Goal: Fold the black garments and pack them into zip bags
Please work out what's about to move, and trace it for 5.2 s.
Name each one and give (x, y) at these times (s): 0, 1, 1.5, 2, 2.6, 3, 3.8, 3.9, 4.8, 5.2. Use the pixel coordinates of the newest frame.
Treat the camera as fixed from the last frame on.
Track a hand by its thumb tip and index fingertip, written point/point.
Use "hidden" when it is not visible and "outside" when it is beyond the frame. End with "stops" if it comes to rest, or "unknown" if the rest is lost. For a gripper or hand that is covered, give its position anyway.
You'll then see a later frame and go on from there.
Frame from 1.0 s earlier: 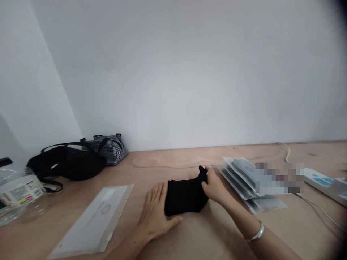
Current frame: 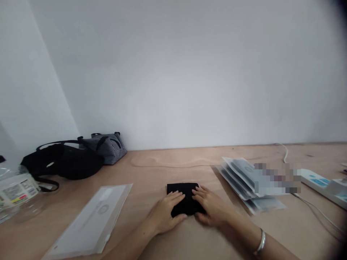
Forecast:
black shorts: (184, 199) (185, 205) (195, 201) (195, 200) (196, 202) (199, 203) (193, 228) (193, 228) (182, 207) (185, 206)
frosted zip bag: (94, 219) (94, 219) (89, 221) (144, 214) (171, 215) (171, 215) (178, 198) (178, 197) (180, 193) (183, 195)
left hand: (185, 217)/(187, 195) (178, 203)/(182, 191) (135, 191)/(128, 190) (160, 198)/(160, 204) (182, 198)/(183, 204) (180, 195)/(183, 202) (191, 228)/(194, 215) (188, 233)/(192, 211) (177, 222)/(184, 202) (172, 208)/(181, 203)
right hand: (199, 216)/(191, 199) (189, 222)/(180, 200) (194, 206)/(194, 193) (195, 214)/(186, 198) (193, 202)/(187, 199) (189, 210)/(182, 195) (204, 255)/(192, 215) (205, 254)/(190, 213) (198, 208)/(188, 201) (200, 203)/(190, 203)

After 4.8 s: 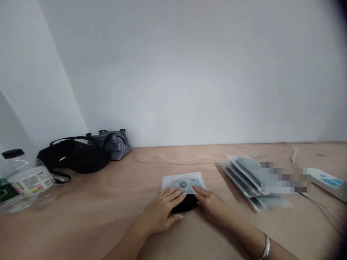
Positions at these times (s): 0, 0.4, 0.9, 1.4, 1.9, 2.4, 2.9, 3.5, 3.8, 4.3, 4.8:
black shorts: (185, 202) (188, 201) (186, 201) (194, 198) hidden hidden hidden hidden hidden hidden hidden
frosted zip bag: (183, 188) (186, 190) (184, 191) (186, 189) (190, 192) (189, 191) (254, 154) (253, 170) (196, 175) (172, 209) (164, 210)
left hand: (180, 215)/(188, 197) (175, 202)/(185, 198) (166, 214)/(173, 198) (161, 206)/(165, 212) (165, 201)/(165, 208) (166, 200)/(169, 198) (167, 201)/(169, 188) (169, 202)/(171, 196) (159, 188)/(162, 183) (178, 201)/(182, 193) (177, 201)/(178, 186)
right hand: (201, 203)/(191, 197) (203, 199)/(193, 199) (191, 206)/(189, 192) (165, 207)/(165, 207) (216, 207)/(216, 209) (196, 201)/(184, 191) (246, 155)/(237, 143) (245, 164)/(242, 159) (202, 181)/(193, 172) (189, 195)/(185, 178) (186, 178)/(186, 182)

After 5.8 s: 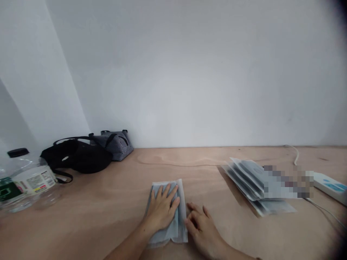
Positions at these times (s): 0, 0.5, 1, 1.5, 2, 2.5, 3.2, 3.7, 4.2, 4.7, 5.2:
black shorts: hidden (178, 192) (204, 194) (207, 185) (208, 186) (206, 187) (200, 187) (189, 187) (190, 186) (198, 214) (204, 214)
frosted zip bag: (168, 212) (165, 211) (168, 212) (138, 209) (124, 212) stops
left hand: (179, 199)/(178, 187) (173, 193)/(172, 182) (178, 203)/(174, 187) (160, 207)/(159, 191) (177, 209)/(177, 191) (163, 190)/(161, 182) (180, 183)/(186, 174) (163, 178)/(167, 171) (163, 173)/(167, 170) (174, 203)/(180, 198) unknown
right hand: (188, 219)/(186, 225) (172, 194)/(176, 193) (208, 187)/(209, 181) (199, 191)/(199, 181) (221, 186)/(219, 177) (176, 187)/(176, 176) (207, 187)/(205, 179) (212, 180)/(203, 175) (219, 176)/(211, 172) (218, 207)/(212, 204) (209, 195)/(205, 186)

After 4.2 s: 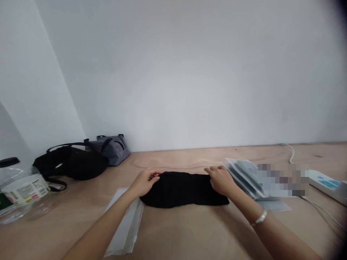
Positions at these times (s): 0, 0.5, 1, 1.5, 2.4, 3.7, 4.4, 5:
black shorts: (183, 190) (190, 219) (194, 217) stops
frosted zip bag: (256, 177) (256, 177) (256, 177) (253, 177) (250, 176) (164, 218) (167, 221) (169, 222)
left hand: (159, 177)/(162, 174) (168, 208)/(174, 202) unknown
right hand: (215, 178)/(206, 174) (212, 210)/(207, 206) (204, 198)/(201, 188) (249, 164)/(250, 169) (243, 169)/(250, 162) (196, 203)/(197, 189) (191, 192)/(190, 194) (182, 191)/(182, 197)

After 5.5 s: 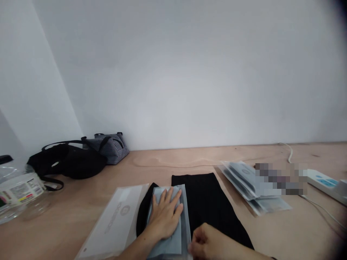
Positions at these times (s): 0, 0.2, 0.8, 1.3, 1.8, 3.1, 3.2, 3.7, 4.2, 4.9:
frosted zip bag: (170, 222) (170, 222) (169, 221) (169, 220) (171, 220) (116, 216) (113, 218) (109, 220) (102, 222) (95, 221)
black shorts: hidden hidden hidden hidden (207, 184) (206, 186) (207, 187) (204, 182) (197, 188) (200, 188)
left hand: (181, 204)/(181, 191) (180, 202)/(179, 190) (168, 194)/(169, 188) (167, 193)/(167, 189) (166, 206)/(166, 191) (131, 210)/(134, 197) (132, 216)/(136, 200) (131, 219)/(137, 199) (127, 218)/(137, 201) (200, 206)/(199, 187)
right hand: (191, 246)/(195, 251) (191, 215)/(190, 217) (191, 201)/(184, 197) unknown

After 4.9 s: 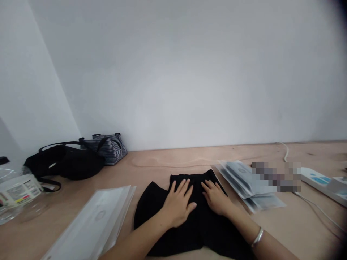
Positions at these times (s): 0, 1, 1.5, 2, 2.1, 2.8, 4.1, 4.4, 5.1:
black shorts: (197, 188) (184, 189) (189, 214) (188, 211) stops
frosted zip bag with black garment inside: (247, 176) (247, 176) (247, 176) (247, 176) (247, 176) (244, 176) (170, 219) (171, 219) (169, 221)
left hand: (197, 205)/(196, 187) (159, 175)/(164, 173) (154, 221)/(161, 217) (175, 217)/(174, 197) unknown
right hand: (205, 193)/(202, 183) (212, 174)/(207, 174) (229, 226)/(221, 215) (197, 212)/(194, 192) (197, 206)/(194, 191) (232, 167)/(230, 160) (190, 190)/(191, 195) (180, 184)/(181, 192) (191, 250)/(198, 255)

